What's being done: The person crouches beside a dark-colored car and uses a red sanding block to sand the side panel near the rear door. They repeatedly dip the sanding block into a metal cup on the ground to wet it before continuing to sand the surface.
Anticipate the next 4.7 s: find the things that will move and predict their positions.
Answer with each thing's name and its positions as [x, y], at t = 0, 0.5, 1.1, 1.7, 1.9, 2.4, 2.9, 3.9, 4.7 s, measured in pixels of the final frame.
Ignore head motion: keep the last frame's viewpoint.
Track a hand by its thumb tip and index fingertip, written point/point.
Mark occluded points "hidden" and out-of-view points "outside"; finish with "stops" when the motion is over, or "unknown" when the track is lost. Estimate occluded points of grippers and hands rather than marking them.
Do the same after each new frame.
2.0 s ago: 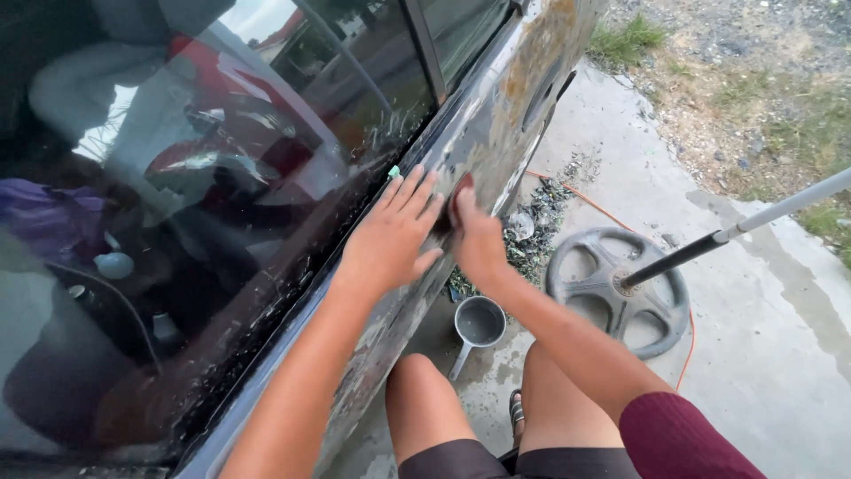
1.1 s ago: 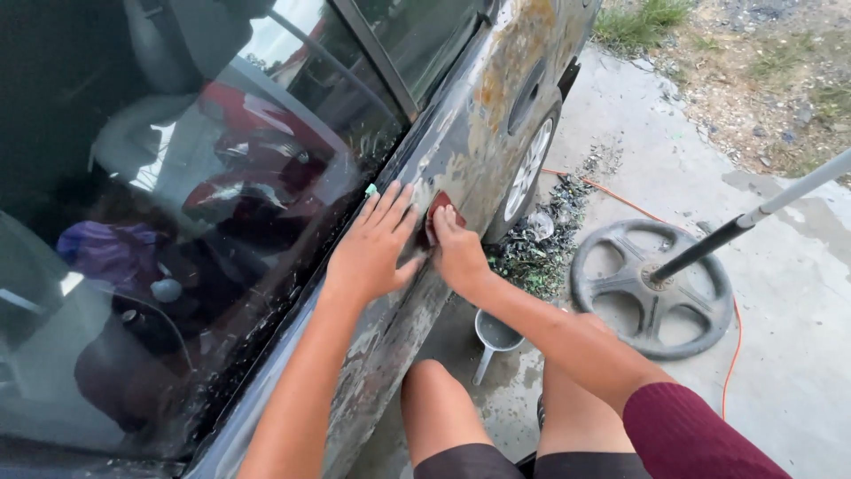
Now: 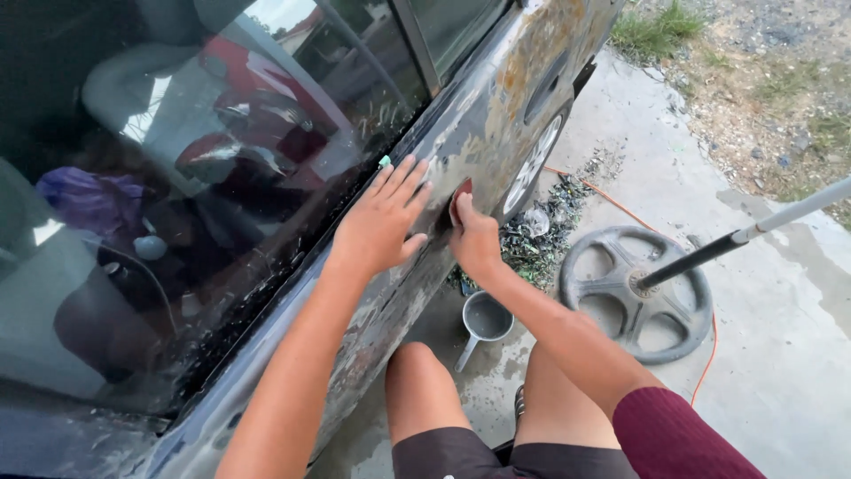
red sanding pad: [460, 202] [471, 189] [521, 208] [510, 231] [509, 238] [527, 304] [530, 343] [516, 311] [484, 319]
left hand: [423, 240]/[428, 187] [421, 237]/[428, 185] [420, 238]/[428, 186] [419, 235]/[426, 185] [419, 220]/[426, 184] [437, 242]/[435, 191] [450, 268]/[446, 207] [484, 316]/[482, 293] [502, 307]/[498, 312]
right hand: [458, 222]/[457, 194] [468, 205]/[471, 176] [527, 205]/[531, 194] [519, 223]/[516, 210] [508, 232]/[513, 216] [527, 288]/[532, 284] [537, 330]/[535, 324] [512, 301]/[519, 296] [490, 322]/[488, 320]

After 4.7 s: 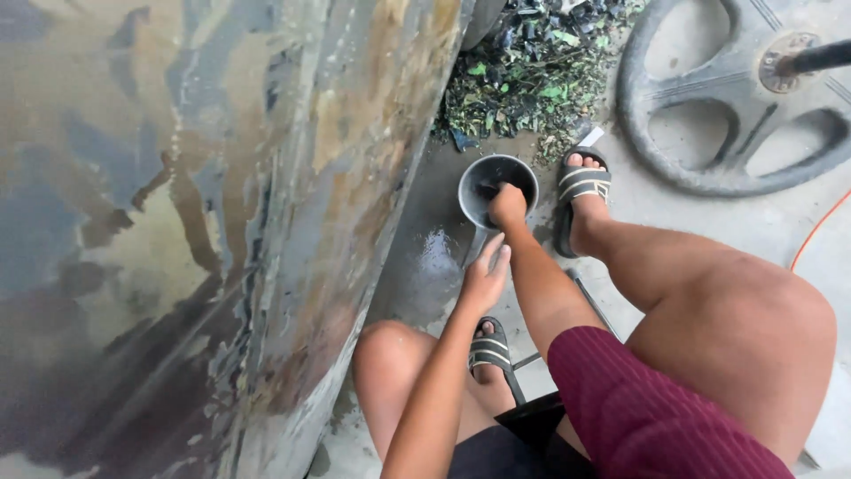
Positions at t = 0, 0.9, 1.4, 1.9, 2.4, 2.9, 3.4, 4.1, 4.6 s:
red sanding pad: [491, 194] [492, 229] outside outside [40, 447] [158, 240] [252, 175] [239, 255] [206, 144]
left hand: [506, 244]/[502, 235] outside/[453, 455] outside unknown
right hand: [500, 199]/[496, 193] [479, 226]/[492, 212] outside unknown

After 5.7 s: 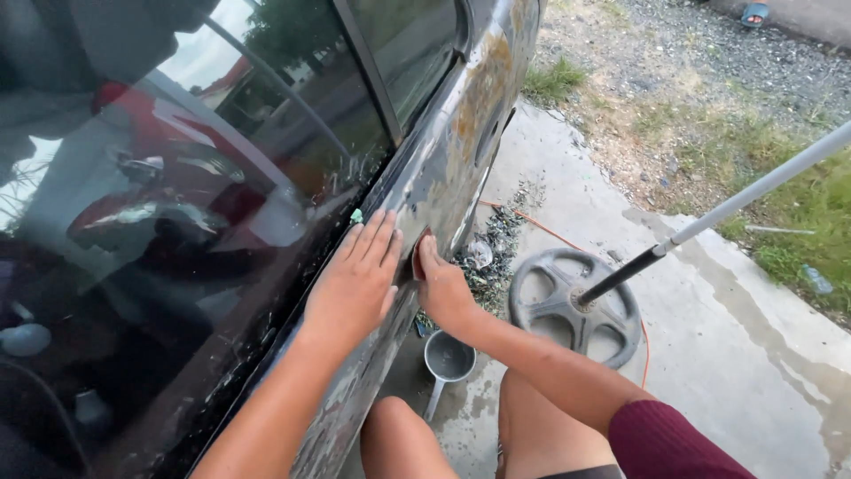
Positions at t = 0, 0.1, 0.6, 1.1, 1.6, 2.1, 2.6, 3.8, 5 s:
red sanding pad: [422, 254] [435, 228] [423, 250] [446, 208] [424, 252] [447, 191] [415, 240] [455, 183] [425, 322]
right hand: [422, 277]/[419, 233] [435, 245]/[439, 206] [423, 271]/[421, 235] [451, 219]/[448, 191] [427, 275]/[421, 230] [451, 210]/[452, 176] [419, 263]/[416, 220] [436, 187]/[460, 166] [434, 328]/[425, 308]

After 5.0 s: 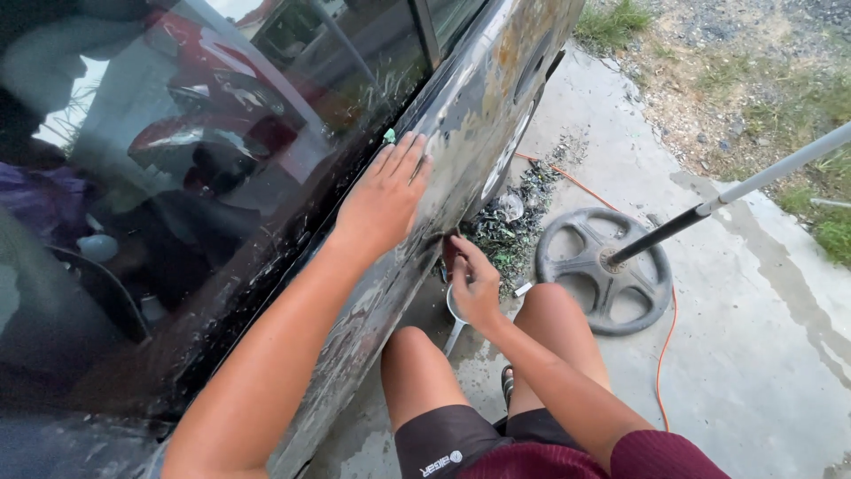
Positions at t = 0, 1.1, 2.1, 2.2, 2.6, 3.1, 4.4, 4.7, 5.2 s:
red sanding pad: [452, 251] [494, 281] [486, 287] [485, 288] [486, 286] [472, 296] [497, 248] [506, 191] [410, 213]
left hand: [414, 202]/[427, 161] [443, 183]/[442, 135] [479, 289]/[473, 279] [479, 290]/[472, 280] [472, 286]/[453, 271] [475, 289]/[466, 273] [479, 276]/[484, 247] [396, 209]/[398, 182] [390, 173]/[402, 122]
right hand: [460, 259]/[452, 238] [507, 271]/[515, 251] [498, 285]/[504, 258] [496, 286]/[498, 263] [501, 290]/[500, 280] [478, 304]/[476, 297] [495, 235]/[495, 241] [506, 187]/[502, 172] [394, 240]/[402, 200]

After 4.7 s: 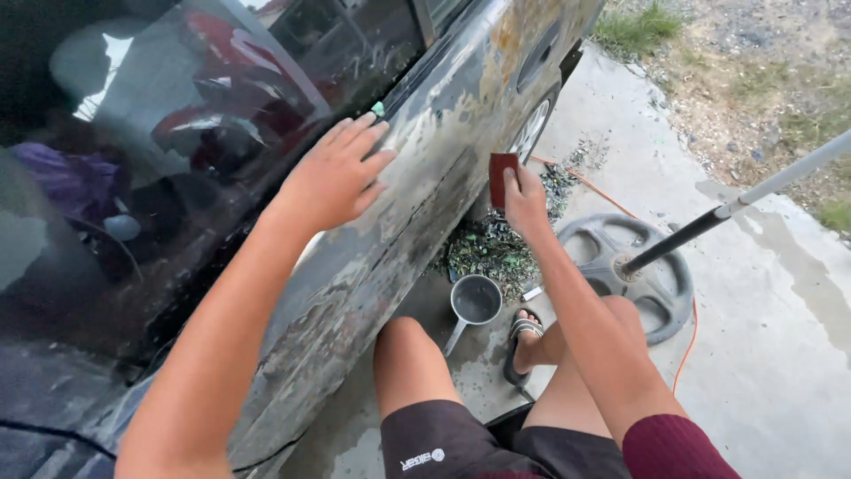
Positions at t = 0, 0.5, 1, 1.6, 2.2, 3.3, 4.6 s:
red sanding pad: [503, 180] [398, 191] [436, 111] [425, 98] [418, 115] [447, 74] [444, 85]
left hand: [383, 185]/[386, 158] [374, 145]/[386, 93] [385, 131]/[382, 69] [380, 129]/[371, 59] [404, 150]/[391, 76] [425, 183]/[402, 101] [423, 182]/[402, 102]
right hand: [502, 174]/[500, 161] [382, 218]/[391, 178] [427, 130]/[438, 88] [394, 140]/[411, 83] [383, 166]/[395, 106] [421, 101]/[442, 49] [421, 105]/[432, 56]

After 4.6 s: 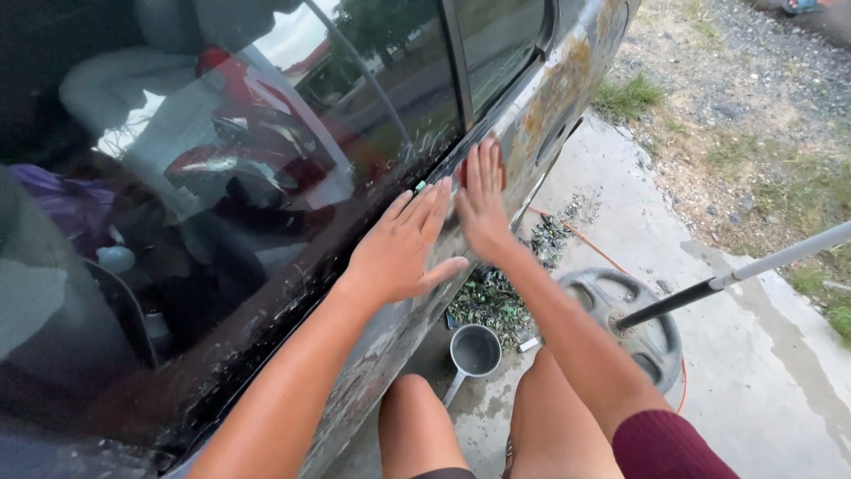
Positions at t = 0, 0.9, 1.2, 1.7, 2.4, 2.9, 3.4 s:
red sanding pad: [481, 170] [484, 180] [477, 192] [468, 197] [487, 166] stops
left hand: [465, 267]/[449, 191] [444, 270]/[449, 213] [444, 269]/[454, 210] [450, 260]/[451, 197] [441, 262]/[445, 219] stops
right hand: [459, 186]/[472, 143] [487, 95]/[498, 135] [471, 113]/[481, 159] [445, 128]/[457, 171] [506, 84]/[499, 132] [502, 86]/[496, 139] [507, 112]/[522, 93]

